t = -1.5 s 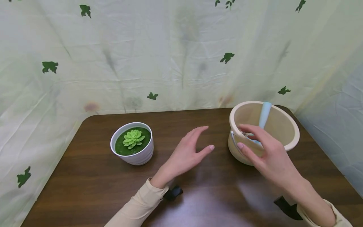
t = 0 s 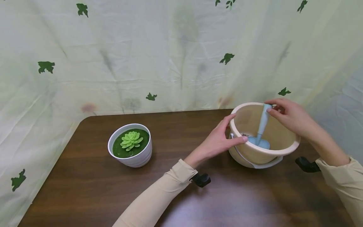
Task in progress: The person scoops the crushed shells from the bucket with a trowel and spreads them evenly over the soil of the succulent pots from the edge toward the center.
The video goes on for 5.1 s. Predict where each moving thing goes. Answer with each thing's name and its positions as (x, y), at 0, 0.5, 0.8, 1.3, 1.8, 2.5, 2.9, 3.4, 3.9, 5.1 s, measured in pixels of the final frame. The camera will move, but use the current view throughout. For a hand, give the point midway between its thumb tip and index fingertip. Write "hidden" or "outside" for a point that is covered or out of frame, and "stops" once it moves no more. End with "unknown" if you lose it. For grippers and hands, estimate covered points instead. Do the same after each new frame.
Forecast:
light blue trowel: (261, 131) (261, 131) (261, 127) (263, 122) (264, 127) (262, 129) (262, 131) (253, 130) (253, 130) (270, 120)
right hand: (260, 107) (260, 111) (265, 107) (266, 106) (262, 112) (262, 113) (260, 113) (254, 113) (258, 112) (293, 108)

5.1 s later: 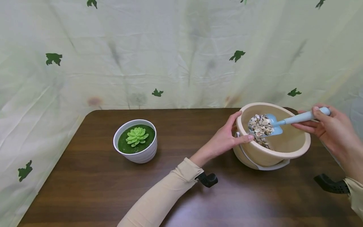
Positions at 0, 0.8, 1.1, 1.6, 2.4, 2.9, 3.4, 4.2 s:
light blue trowel: (285, 122) (287, 119) (286, 120) (284, 120) (275, 117) (270, 117) (264, 118) (250, 115)
left hand: (242, 124) (233, 129) (224, 138) (205, 154) (153, 174) (112, 163) (114, 144) (121, 139)
right hand: (307, 110) (310, 110) (309, 110) (310, 111) (301, 109) (295, 108) (289, 109) (274, 106)

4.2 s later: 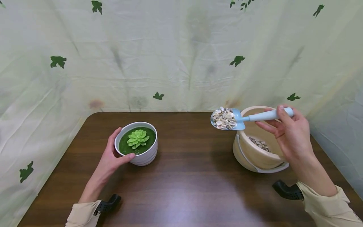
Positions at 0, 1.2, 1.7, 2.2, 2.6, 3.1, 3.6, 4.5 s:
light blue trowel: (250, 118) (216, 121) (199, 125) (191, 124) (186, 125) (181, 125) stops
right hand: (272, 110) (235, 110) (217, 113) (208, 113) (202, 114) (196, 114) stops

